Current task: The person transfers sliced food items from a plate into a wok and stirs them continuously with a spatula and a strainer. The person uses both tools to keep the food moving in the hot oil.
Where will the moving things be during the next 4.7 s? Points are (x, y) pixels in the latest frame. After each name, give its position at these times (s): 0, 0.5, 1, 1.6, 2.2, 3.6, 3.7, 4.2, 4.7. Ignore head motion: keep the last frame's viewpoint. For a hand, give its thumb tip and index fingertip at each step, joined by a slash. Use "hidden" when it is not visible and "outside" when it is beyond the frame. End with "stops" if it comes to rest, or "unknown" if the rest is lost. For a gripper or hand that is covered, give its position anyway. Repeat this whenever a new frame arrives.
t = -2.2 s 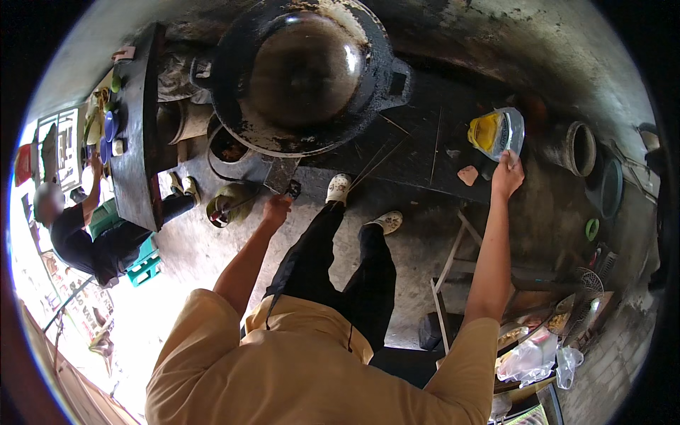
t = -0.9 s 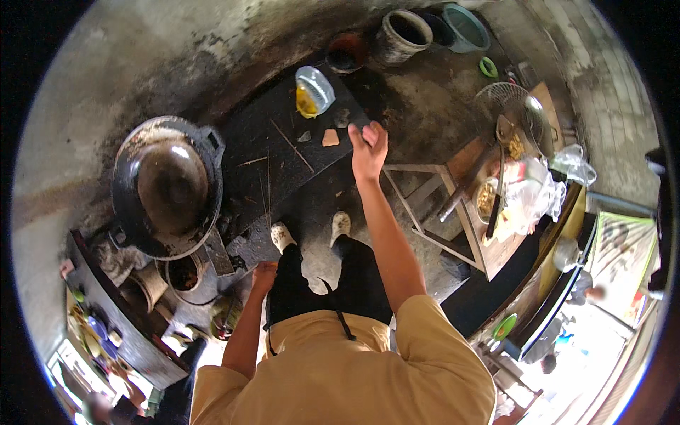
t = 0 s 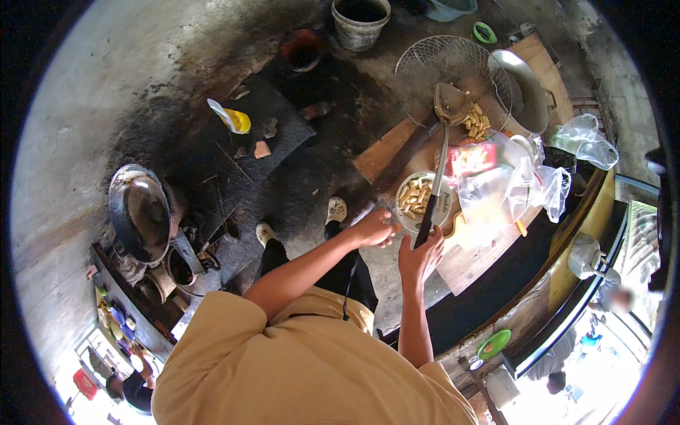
white bowl with green print: (423, 201) (423, 208) (395, 245) (355, 205) (309, 209) (143, 258) (139, 261) (140, 271) (147, 276)
batch of pale sliced food sticks: (415, 198) (419, 204) (391, 242) (350, 205) (303, 208) (139, 256) (135, 259) (136, 269) (143, 273)
left hand: (398, 229)/(390, 217) (406, 222)/(397, 204) (375, 253)/(367, 235) (340, 218)/(329, 204) (301, 224)/(295, 197) (161, 263)/(162, 255) (160, 266)/(160, 260) (163, 278)/(162, 273) (168, 284)/(167, 275)
right hand: (413, 238)/(438, 229) (438, 238)/(458, 226) (430, 226)/(435, 222) (426, 228)/(436, 224) (365, 217)/(378, 196) (147, 218)/(147, 212) (147, 215)/(147, 209) (145, 214)/(146, 211) (153, 201)/(153, 200)

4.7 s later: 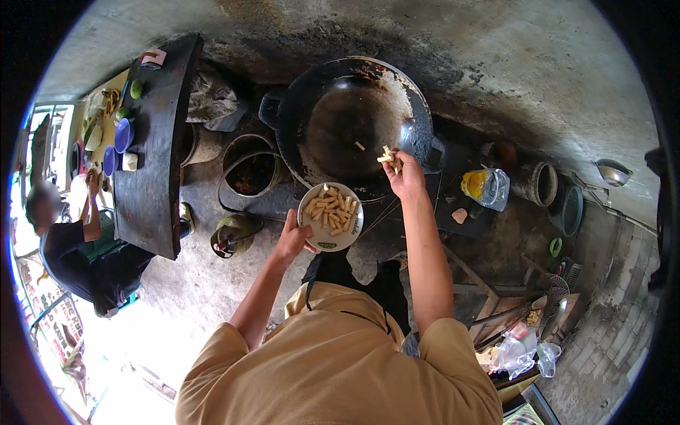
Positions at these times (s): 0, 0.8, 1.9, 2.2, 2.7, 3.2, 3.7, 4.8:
white bowl with green print: (329, 217) (313, 237) (330, 234) (334, 216) (338, 185) (326, 199) (325, 201) (333, 200)
batch of pale sliced food sticks: (330, 209) (314, 230) (330, 227) (328, 205) (336, 171) (326, 188) (325, 188) (357, 137)
left hand: (311, 230)/(308, 213) (296, 254)/(293, 242) (311, 250)/(308, 237) (321, 227)/(316, 215) (324, 198)/(323, 194) (311, 214)/(307, 210) (311, 218)/(308, 210) (320, 215)/(317, 203)
right hand: (396, 150)/(394, 148) (400, 131)/(401, 126) (359, 196)/(366, 164) (344, 226)/(327, 204) (352, 172)/(346, 158) (381, 156)/(385, 150) (370, 157)/(381, 146) (330, 200)/(337, 159)

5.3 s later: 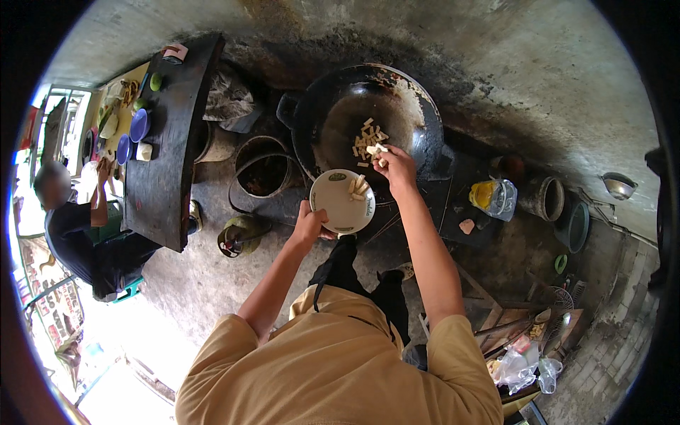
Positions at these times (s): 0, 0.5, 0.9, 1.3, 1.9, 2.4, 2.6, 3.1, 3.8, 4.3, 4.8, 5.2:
white bowl with green print: (342, 201) (341, 204) (341, 209) (335, 208) (338, 214) (341, 218) (350, 218) (368, 234) (472, 317) (487, 348) (498, 342) (503, 346)
large wire strainer with wooden handle: (552, 308) (552, 308) (552, 308) (552, 308) (552, 308) (552, 308) (552, 308) (552, 308) (552, 308) (552, 308) (545, 318) (547, 321)
left hand: (326, 214)/(322, 204) (324, 218)/(325, 212) (325, 222)/(324, 209) (318, 220)/(314, 213) (320, 226)/(317, 216) (323, 228)/(321, 215) (328, 227)/(326, 209) (342, 240)/(341, 217) (453, 302)/(451, 288) (473, 325)/(475, 310) (484, 330)/(484, 327) (491, 333)/(487, 332)
right hand: (380, 152)/(380, 148) (373, 151)/(394, 139) (355, 189)/(353, 171) (381, 151)/(381, 145) (389, 142)/(390, 137) (382, 156)/(387, 147) (362, 213)/(376, 185) (373, 230)/(387, 214) (462, 307)/(459, 301) (472, 350)/(472, 346) (481, 343)/(481, 341) (489, 345)/(491, 348)

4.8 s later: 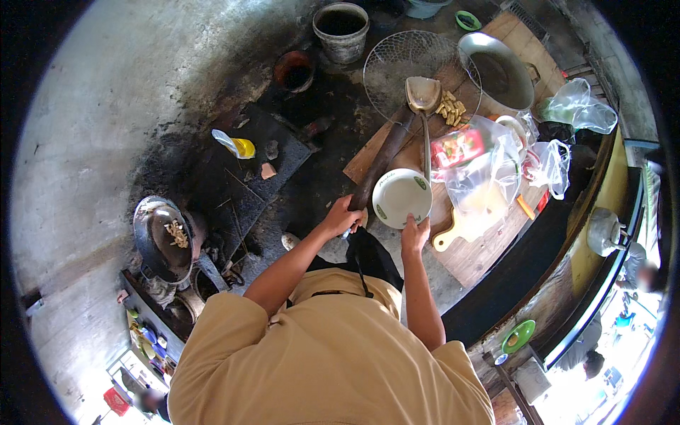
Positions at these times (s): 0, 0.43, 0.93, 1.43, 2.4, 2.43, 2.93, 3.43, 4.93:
white bowl with green print: (402, 199) (403, 199) (403, 198) (408, 183) stops
metal spatula with black handle: (426, 152) (426, 152) (429, 149) (436, 136) (439, 148) (439, 148) (440, 233) (455, 241) (466, 241)
large wire strainer with wooden handle: (416, 96) (418, 95) (418, 93) (416, 80) (408, 78) (405, 79) (371, 132) (406, 152) (425, 165)
batch of golden fried food sticks: (450, 108) (450, 108) (447, 108) (447, 98) (437, 97) (435, 97) (397, 141) (410, 156) (408, 180)
left hand: (363, 213)/(362, 210) (367, 209)/(362, 213) (368, 212)/(363, 217) (371, 205)/(365, 211) (355, 230)/(349, 234) (351, 234)/(346, 237) (319, 279)/(313, 279) (336, 295)/(323, 285) (352, 314)/(341, 317)
right hand: (411, 213)/(416, 209) (418, 206)/(435, 200) (421, 194)/(430, 194) (427, 174)/(436, 175) (439, 197)/(442, 192) (440, 201)/(442, 196) (433, 273)/(434, 267) (449, 275)/(451, 262) (462, 274)/(462, 256)

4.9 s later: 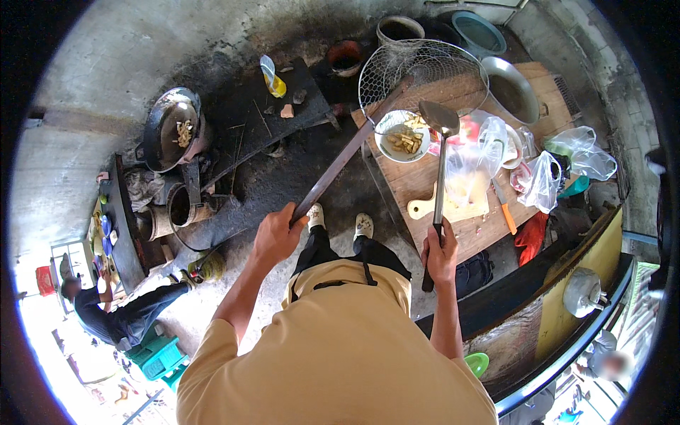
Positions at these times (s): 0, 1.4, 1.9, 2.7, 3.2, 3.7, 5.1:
metal spatula with black handle: (441, 183) (424, 196) (414, 165) (276, 122) (299, 103) (301, 97) (277, 115)
large wire strainer with wooden handle: (416, 85) (402, 69) (364, 58) (321, 39) (336, 29) (334, 31) (294, 38)
left hand: (306, 220)/(293, 220) (310, 219)/(301, 217) (327, 218)/(329, 220) (311, 233)/(305, 201) (337, 195)/(325, 182) (342, 179)/(328, 169) (327, 188)/(314, 181)
right hand: (430, 231)/(434, 218) (419, 238)/(422, 230) (401, 229)/(414, 206) (291, 200)/(299, 177) (430, 147)/(434, 134) (430, 142)/(432, 134) (411, 149)/(412, 143)

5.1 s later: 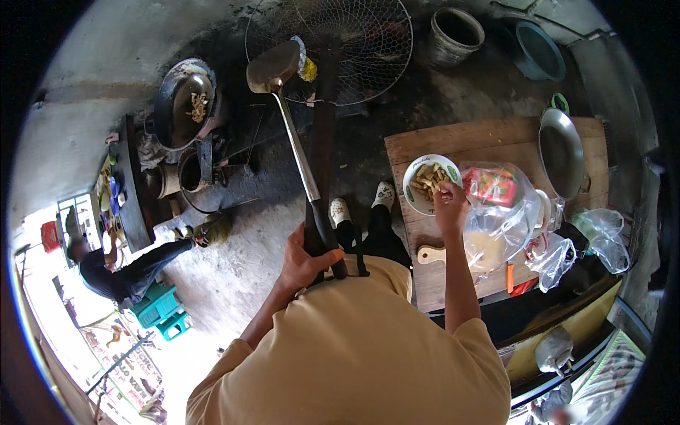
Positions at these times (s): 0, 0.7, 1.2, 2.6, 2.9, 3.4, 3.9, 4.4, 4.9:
metal spatula with black handle: (297, 149) (218, 170) (178, 148) (177, 123) (193, 115) (171, 134) (163, 131) (171, 131) (163, 137)
large wire strainer with wooden handle: (330, 46) (200, 84) (156, 91) (155, 96) (153, 93) (159, 92) (152, 85) (168, 92) (152, 92)
batch of pale sliced food sticks: (198, 106) (198, 106) (198, 106) (191, 99) (196, 102) (182, 109) (195, 105) (189, 110) (174, 115)
left hand: (340, 252)/(328, 234) (256, 251)/(251, 234) (199, 211)/(199, 197) (156, 179)/(154, 176) (153, 175)/(150, 172) (156, 174)/(154, 172) (148, 168)/(146, 168) (158, 174)/(157, 172) (144, 177)/(142, 175)
right hand: (439, 193)/(442, 186) (286, 247)/(283, 211) (206, 221)/(204, 194) (179, 148)/(191, 139) (194, 143)/(206, 130) (176, 158)/(186, 148) (167, 150)/(172, 149) (175, 148)/(175, 152) (168, 175)/(168, 160)

